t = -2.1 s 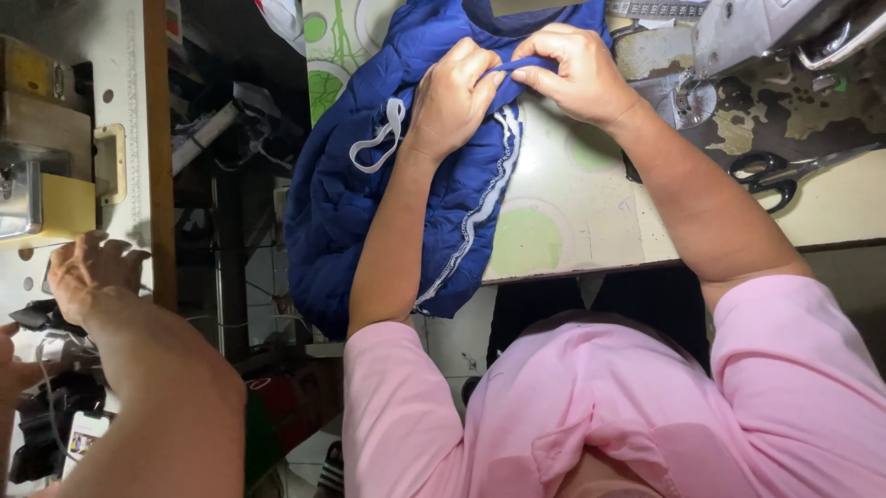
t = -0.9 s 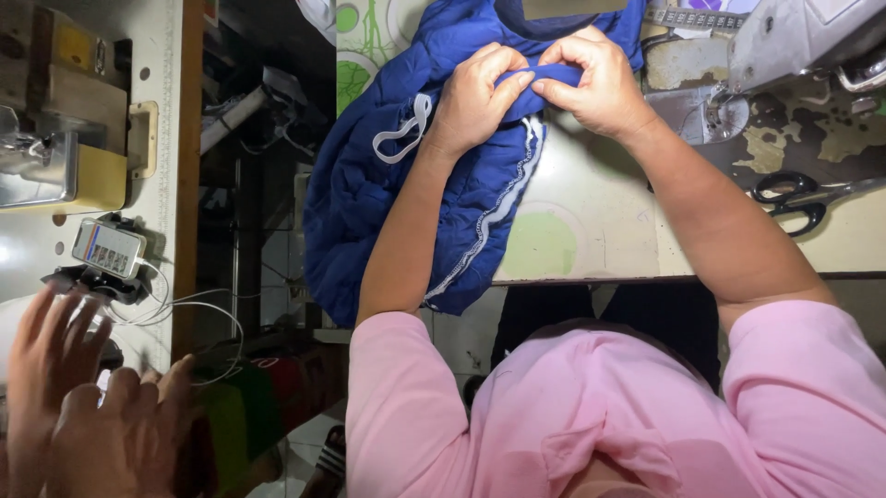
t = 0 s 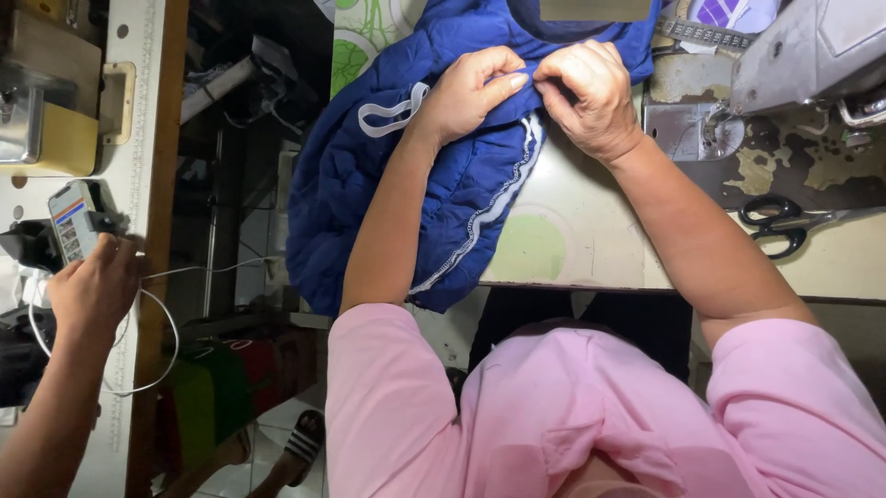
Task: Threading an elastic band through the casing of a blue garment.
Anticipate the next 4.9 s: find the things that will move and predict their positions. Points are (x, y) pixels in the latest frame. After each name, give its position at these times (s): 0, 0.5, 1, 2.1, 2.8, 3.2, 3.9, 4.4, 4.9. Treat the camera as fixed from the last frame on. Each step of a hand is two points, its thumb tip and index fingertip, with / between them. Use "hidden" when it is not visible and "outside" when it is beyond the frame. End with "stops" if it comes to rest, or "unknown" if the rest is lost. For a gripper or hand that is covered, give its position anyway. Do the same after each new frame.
blue quilted garment: (422, 145) (419, 143) (419, 144) (452, 143) (454, 140) (423, 153) (419, 158) stops
white elastic band: (393, 113) (396, 114) (398, 117) (419, 112) (427, 106) (404, 122) (397, 126) stops
left hand: (522, 78)/(522, 86) (524, 76)/(520, 85) (524, 80)/(528, 80) (544, 82)/(542, 86) (547, 80)/(543, 87) (540, 82)/(538, 85) (543, 85)/(539, 71) (543, 86)/(545, 68) (547, 92)/(546, 70)
right hand: (541, 76)/(541, 77) (535, 84)/(540, 67) (540, 83)/(546, 65) (557, 85)/(563, 55) (560, 72)/(568, 56) (554, 89)/(567, 54) (564, 90)/(561, 63) stops

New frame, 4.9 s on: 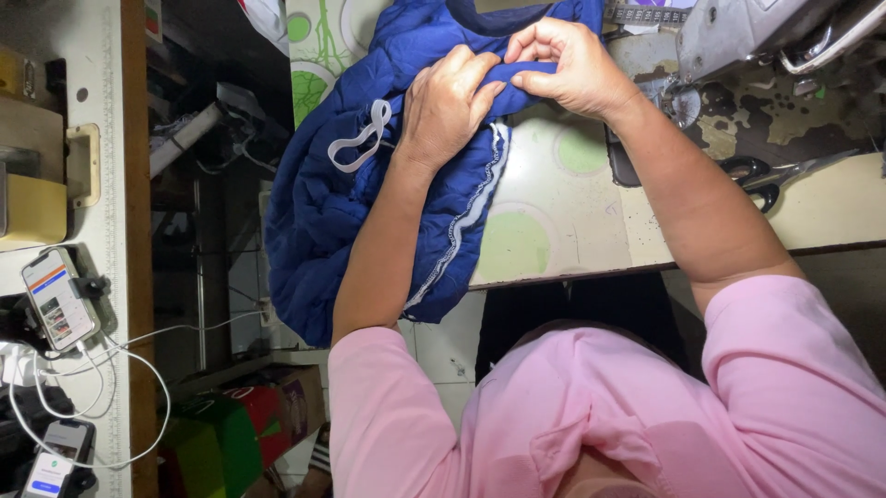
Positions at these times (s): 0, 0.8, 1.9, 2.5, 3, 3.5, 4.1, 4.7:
blue quilted garment: (389, 169) (389, 168) (388, 167) (398, 166) (406, 145) (422, 135) (426, 134) (439, 123)
white elastic band: (361, 140) (359, 140) (364, 139) (367, 141) (390, 141) (403, 142) (404, 139) (424, 135)
left hand: (500, 84)/(495, 64) (495, 83)/(481, 79) (489, 79)/(484, 73) (491, 84)/(481, 85) (486, 70)/(486, 63) (491, 74)/(488, 70) (493, 80)/(487, 75) (511, 134)/(516, 117)
right hand: (514, 80)/(509, 58) (518, 81)/(512, 61) (505, 82)/(506, 80) (502, 77)/(502, 71) (486, 71)/(486, 62) (489, 76)/(492, 68) (495, 76)/(495, 70) (501, 65)/(504, 59)

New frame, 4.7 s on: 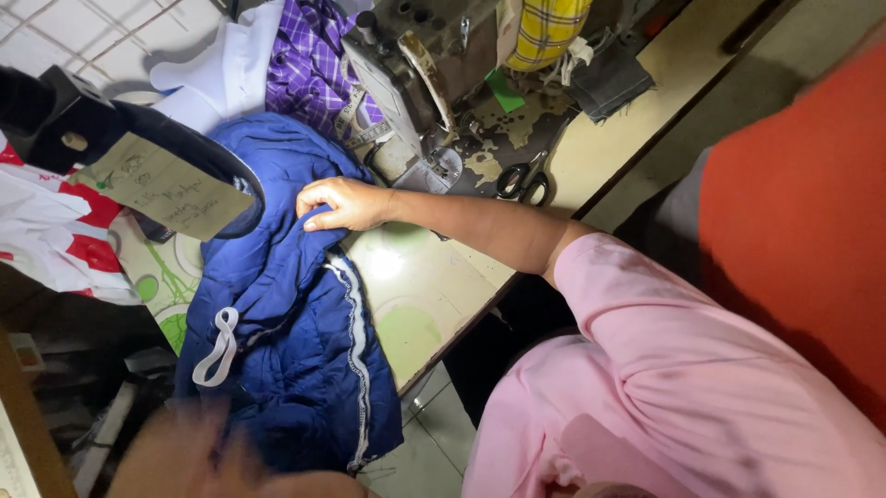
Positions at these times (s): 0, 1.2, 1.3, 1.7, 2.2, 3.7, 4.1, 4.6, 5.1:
blue quilted garment: (284, 297) (275, 307) (276, 314) (278, 348) (291, 302) (274, 332) (275, 346) (275, 329) (278, 305)
white elastic band: (217, 349) (217, 349) (217, 349) (180, 399) (207, 395) (175, 409) (178, 400) (197, 381) (244, 346)
left hand: (305, 292)/(305, 276) (447, 437)/(474, 397) (462, 459)/(492, 415) outside (424, 437)/(455, 396) (322, 235)/(319, 227) (323, 237)/(323, 225) (319, 238)/(322, 230) (310, 238)/(314, 229)
right hand: (301, 230)/(303, 223) (300, 228)/(300, 222) (301, 229)/(301, 221) (301, 229)/(301, 223) (319, 206)/(320, 203) (323, 230)/(324, 225) (322, 236)/(323, 230) (324, 241)/(316, 226) (316, 242)/(296, 222)

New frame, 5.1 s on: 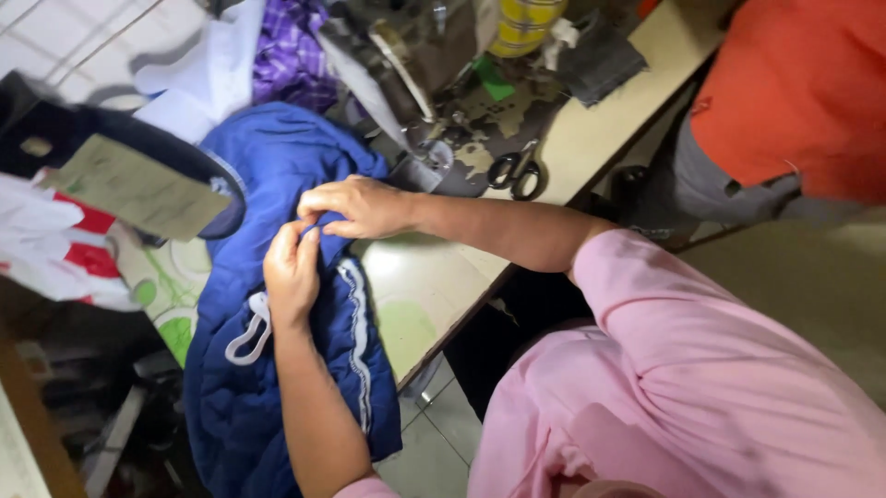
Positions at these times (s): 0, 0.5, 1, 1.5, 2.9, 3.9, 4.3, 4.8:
blue quilted garment: (284, 297) (280, 310) (280, 340) stops
white elastic band: (249, 331) (235, 359) (132, 427) (123, 415) (123, 412) (97, 437) (71, 460) (64, 473)
left hand: (313, 230)/(316, 222) (320, 232)/(306, 230) (315, 232)/(303, 220) (311, 231)/(305, 226) (315, 238)/(308, 232) (300, 240)/(302, 246) (317, 238)/(311, 243) (311, 234)/(308, 233)
right hand: (319, 234)/(298, 215) (323, 229)/(312, 224) (329, 230)/(314, 216) (329, 225)/(315, 218) (331, 225)/(319, 217) (335, 215)/(324, 214) (337, 196)/(317, 204) (331, 196)/(315, 207)

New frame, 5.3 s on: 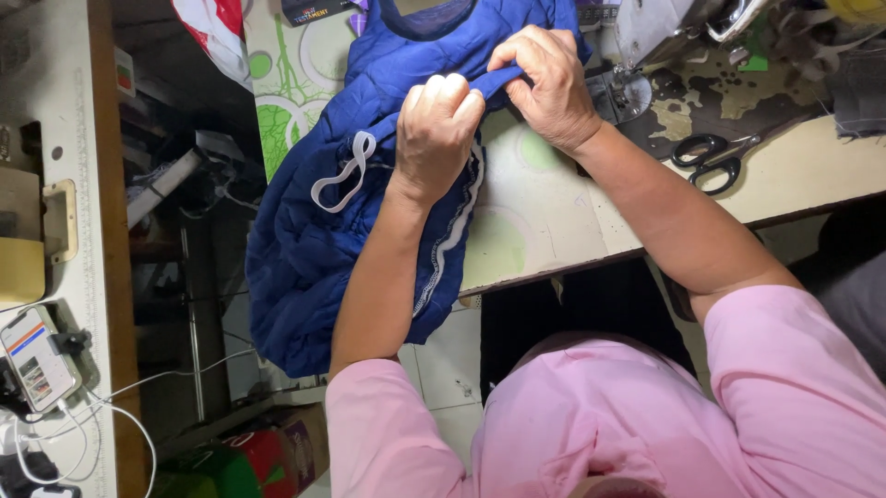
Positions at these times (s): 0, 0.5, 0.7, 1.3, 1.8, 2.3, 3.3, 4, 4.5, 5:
blue quilted garment: (379, 180) (383, 177) (382, 179) (377, 184) (376, 183) (379, 181) (379, 180) (392, 174) (393, 166) (394, 177)
left hand: (457, 93)/(463, 121) (476, 93)/(468, 105) (467, 91)/(468, 105) (473, 105)/(467, 110) (475, 108)/(468, 112) (477, 108)/(470, 112) (471, 98)/(469, 97) (470, 101)/(473, 100) (469, 98)/(471, 89) (472, 99)/(469, 94)
right hand: (500, 71)/(497, 69) (485, 71)/(497, 69) (494, 71)/(496, 71) (485, 100)/(490, 98) (488, 105)/(490, 100) (487, 106)/(490, 102) (487, 91)/(496, 86) (493, 101)/(489, 89) (481, 96)/(492, 92) (494, 89)/(494, 89)

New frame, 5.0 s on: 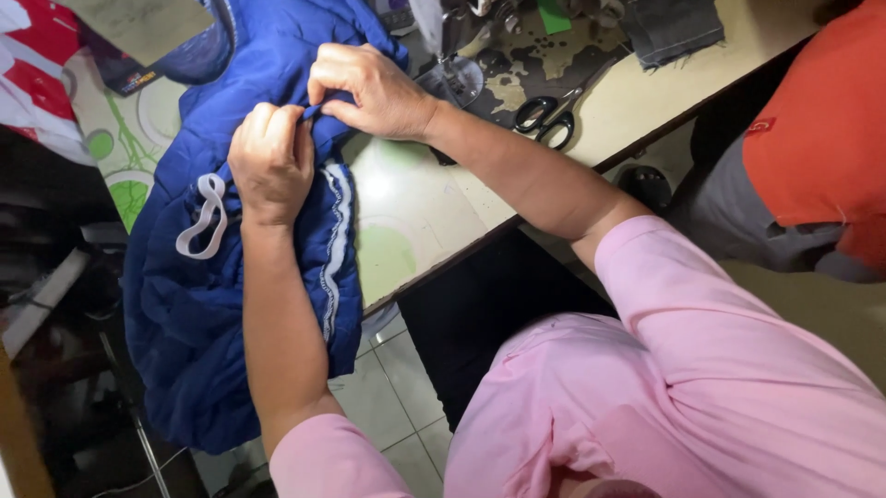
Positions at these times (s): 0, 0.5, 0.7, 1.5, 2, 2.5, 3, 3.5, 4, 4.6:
blue quilted garment: (249, 214) (239, 215) (239, 210) (233, 228) (236, 215) (242, 230) stops
white elastic band: (204, 219) (205, 215) (208, 213) (211, 214) (212, 212) (219, 208) (208, 202) (205, 206) (203, 214) (202, 217)
left hand: (304, 117)/(301, 114) (296, 114)/(296, 114) (290, 110)/(292, 109) (289, 113)/(293, 116) (297, 111)/(301, 118) (295, 112)/(296, 118) (299, 116)/(304, 129) (305, 121)/(299, 128) (306, 110)/(296, 116) (284, 112)/(297, 135)
right hand: (323, 102)/(318, 103) (317, 101)/(314, 95) (311, 97)/(313, 94) (310, 105)/(310, 99) (315, 104)/(319, 101) (327, 112)/(323, 106) (326, 119)/(322, 112) (327, 110)/(328, 108) (335, 112)/(336, 114) (338, 112)/(338, 114)

